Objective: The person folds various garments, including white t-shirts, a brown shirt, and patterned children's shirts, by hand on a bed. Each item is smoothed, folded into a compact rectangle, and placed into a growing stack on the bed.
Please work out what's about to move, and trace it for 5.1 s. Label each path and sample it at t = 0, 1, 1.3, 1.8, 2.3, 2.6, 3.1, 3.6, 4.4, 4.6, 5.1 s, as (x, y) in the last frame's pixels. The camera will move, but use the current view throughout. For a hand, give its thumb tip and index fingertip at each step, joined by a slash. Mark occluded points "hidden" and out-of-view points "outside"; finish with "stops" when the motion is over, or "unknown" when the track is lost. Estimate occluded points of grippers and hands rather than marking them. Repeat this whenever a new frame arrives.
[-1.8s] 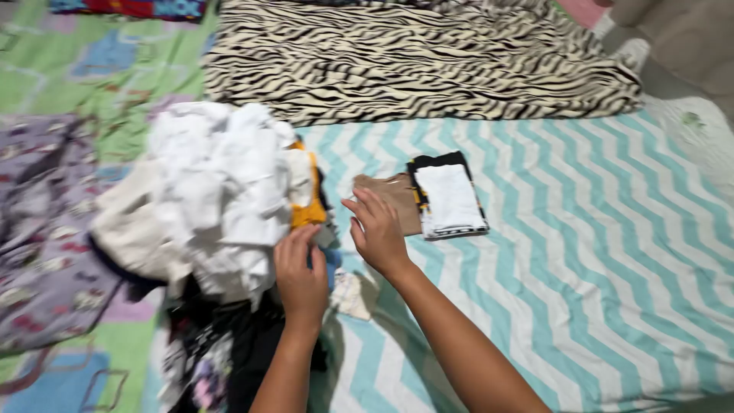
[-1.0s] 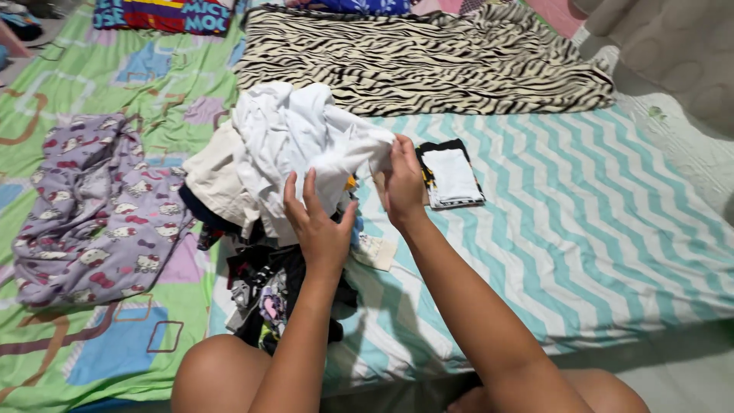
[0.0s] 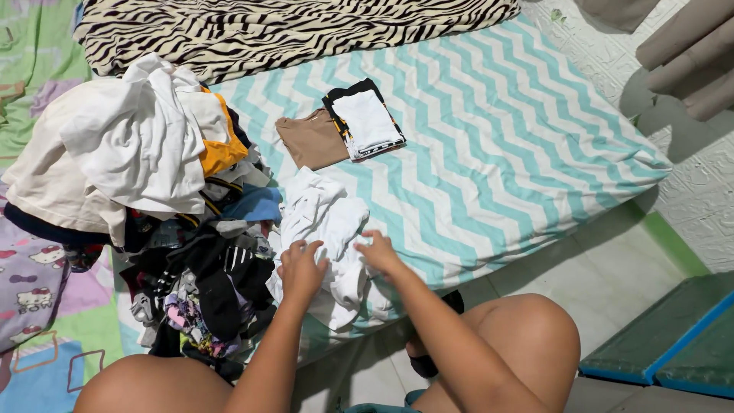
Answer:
small white shirt: (335, 247) (347, 237) (349, 216) (345, 244) (341, 245) (349, 201) (356, 221) (363, 206) (371, 206) (372, 209) (379, 85)
left hand: (326, 264)/(320, 243) (349, 289)/(343, 249) (328, 220)/(329, 202) (318, 258)/(312, 256) (301, 262)/(305, 263) (286, 182)/(286, 178) (324, 269)/(326, 262) (354, 222)/(358, 217) (345, 210)/(337, 207) (340, 206)/(330, 200) (352, 104)/(354, 95)
right hand: (353, 245)/(365, 232) (380, 202)/(406, 190) (420, 186)/(429, 176) (397, 214)/(397, 209) (385, 215)/(388, 221) (402, 167)/(400, 165) (431, 226)/(427, 234) (381, 209)/(378, 190) (401, 219)/(404, 215) (411, 201)/(413, 196) (415, 94)/(411, 89)

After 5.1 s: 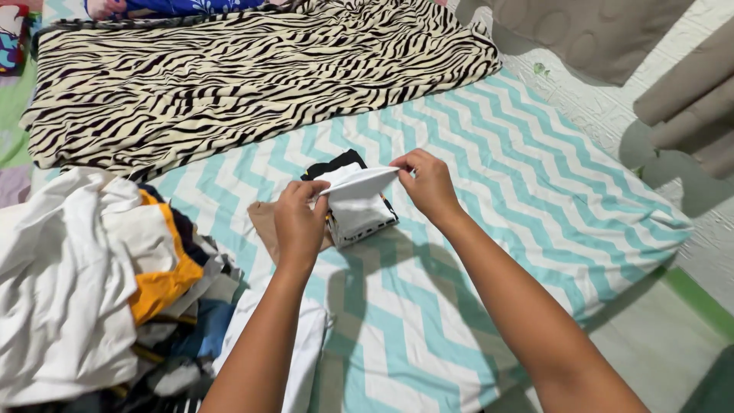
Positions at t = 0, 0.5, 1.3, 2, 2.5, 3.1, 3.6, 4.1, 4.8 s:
small white shirt: (358, 187) (333, 191) (329, 202) stops
small white shirt: (300, 338) (300, 338) (235, 403) outside outside (297, 367) (306, 390) outside (350, 356)
left hand: (324, 197)/(325, 186) (334, 248)/(337, 240) (223, 396)/(191, 394) outside/(225, 408) outside (186, 357)/(189, 341) outside outside/(315, 397) (305, 290)/(299, 272)
right hand: (402, 173)/(397, 167) (383, 227)/(377, 218) (257, 335)/(273, 327) (328, 324)/(331, 315) (386, 378)/(371, 345) (429, 255)/(439, 235) (394, 337)/(404, 311) (330, 386)/(329, 317) (389, 272)/(379, 267)

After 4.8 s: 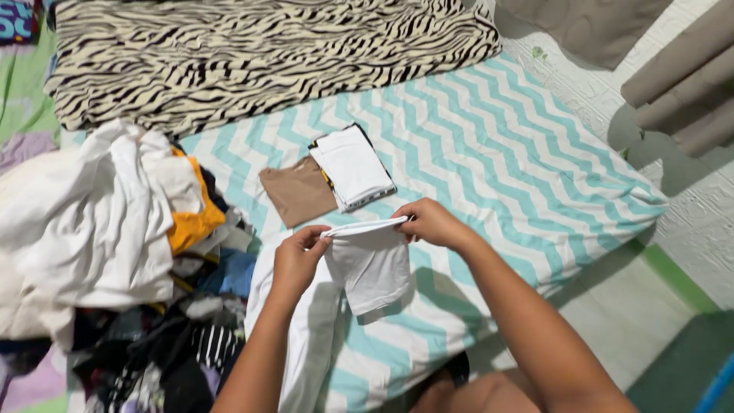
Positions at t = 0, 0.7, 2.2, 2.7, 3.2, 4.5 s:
small white shirt: (370, 264) (346, 162) stops
small white shirt: (307, 338) (307, 338) (313, 339) (323, 382) (321, 372) (280, 298)
left hand: (330, 237)/(325, 224) (342, 209)/(345, 205) (293, 327)/(281, 326) (259, 366)/(270, 325) (260, 358)/(266, 360) (179, 276)/(178, 269)
right hand: (398, 226)/(389, 223) (387, 199)/(379, 185) (373, 266)/(373, 263) (409, 242)/(383, 236) (366, 301)/(370, 310) (387, 216)/(396, 196)

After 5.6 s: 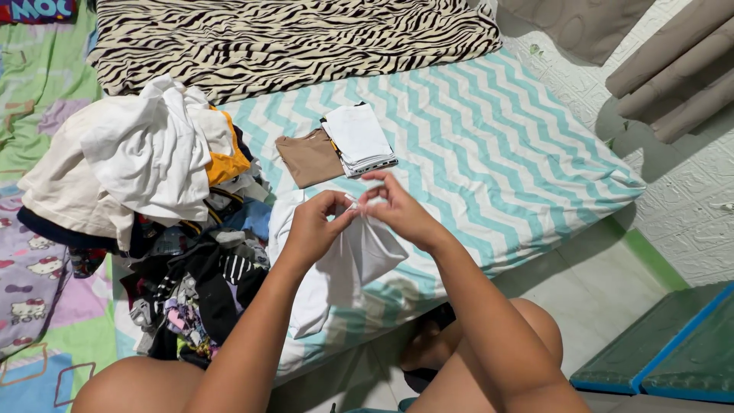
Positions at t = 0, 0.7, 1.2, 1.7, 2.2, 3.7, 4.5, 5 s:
small white shirt: (361, 250) (379, 197) (358, 114) (350, 130) stops
small white shirt: (307, 301) (307, 301) (307, 301) (307, 301) (319, 281) (343, 294) (346, 256) (346, 251)
left hand: (354, 212)/(349, 205) (349, 176)/(347, 170) (353, 149)/(355, 145) (339, 195)/(341, 179) (301, 277)/(280, 251) (299, 295)/(298, 298) (309, 301)/(308, 291) (311, 287)/(315, 279)
right hand: (364, 209)/(362, 179) (393, 175)/(390, 173) (387, 146)/(385, 140) (379, 183)/(379, 167) (329, 248)/(337, 236) (375, 257)/(383, 250) (402, 252)/(410, 243) (394, 250)/(397, 245)

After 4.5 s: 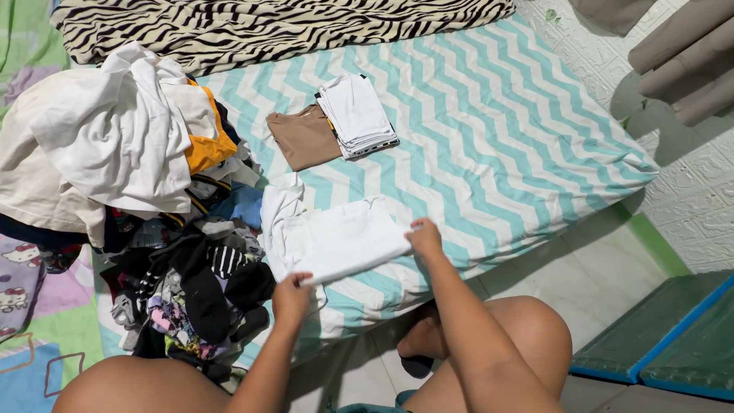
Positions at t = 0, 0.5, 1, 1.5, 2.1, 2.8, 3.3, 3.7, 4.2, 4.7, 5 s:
small white shirt: (347, 239) (348, 235) (351, 254) (376, 176) (356, 115) stops
small white shirt: (281, 212) (281, 212) (281, 212) (281, 212) (281, 212) (281, 212) (323, 297) (328, 302) (328, 288) (355, 290) (328, 275)
left hand: (311, 286)/(309, 275) (313, 274)/(317, 266) (354, 212)/(355, 205) (346, 152)/(344, 141) (350, 152)/(352, 144) (292, 267)/(275, 244) (297, 299)/(282, 293) (321, 300)/(319, 277) (288, 281)/(294, 270) (288, 267)/(280, 255) (272, 257)/(262, 224)
right hand: (404, 236)/(412, 227) (397, 235)/(400, 229) (368, 228)/(367, 209) (399, 149)/(396, 145) (390, 143)/(382, 130) (328, 232)/(334, 214) (349, 325)/(344, 312) (327, 270)/(319, 276) (368, 246)/(369, 251) (386, 252)/(379, 247) (417, 192)/(413, 185)

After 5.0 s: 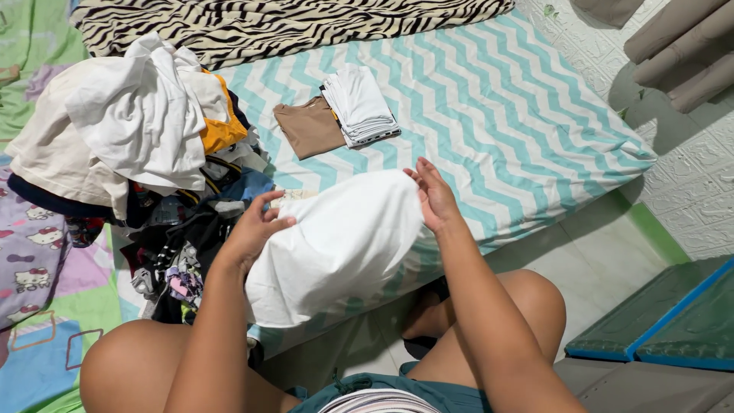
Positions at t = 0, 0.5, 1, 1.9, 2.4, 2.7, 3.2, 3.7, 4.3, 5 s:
small white shirt: (338, 247) (334, 268) (333, 260) (331, 266) (331, 259) (316, 243) (316, 261) (341, 167) (343, 220) (366, 221)
left hand: (290, 225)/(280, 199) (296, 271)/(280, 278) (338, 244)/(342, 248) (287, 253)/(287, 254) (268, 209)/(272, 212) (269, 190)/(279, 195) (262, 216)/(275, 213) (264, 197)/(266, 197) (314, 259)/(311, 254) (340, 198)/(336, 196)
right hand: (418, 170)/(414, 166) (377, 246)/(385, 242) (348, 256)/(340, 253) (378, 232)/(377, 242) (385, 187)/(379, 190) (362, 201)/(362, 214) (345, 239)/(333, 245) (412, 163)/(423, 155) (393, 224)/(398, 197) (404, 213)/(393, 209)

